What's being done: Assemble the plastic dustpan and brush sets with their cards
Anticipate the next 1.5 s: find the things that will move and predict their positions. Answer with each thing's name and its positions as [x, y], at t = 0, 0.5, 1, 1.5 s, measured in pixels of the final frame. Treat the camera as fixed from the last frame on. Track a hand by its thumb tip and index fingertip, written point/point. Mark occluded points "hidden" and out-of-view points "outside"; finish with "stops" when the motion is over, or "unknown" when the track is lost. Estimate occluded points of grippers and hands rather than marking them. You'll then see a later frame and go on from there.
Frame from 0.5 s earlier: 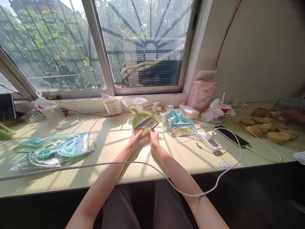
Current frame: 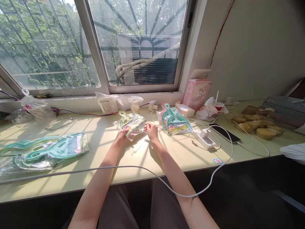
left hand: [132, 128]/[132, 125] [127, 134]/[129, 130] [129, 134]/[130, 129] [130, 136]/[129, 131]

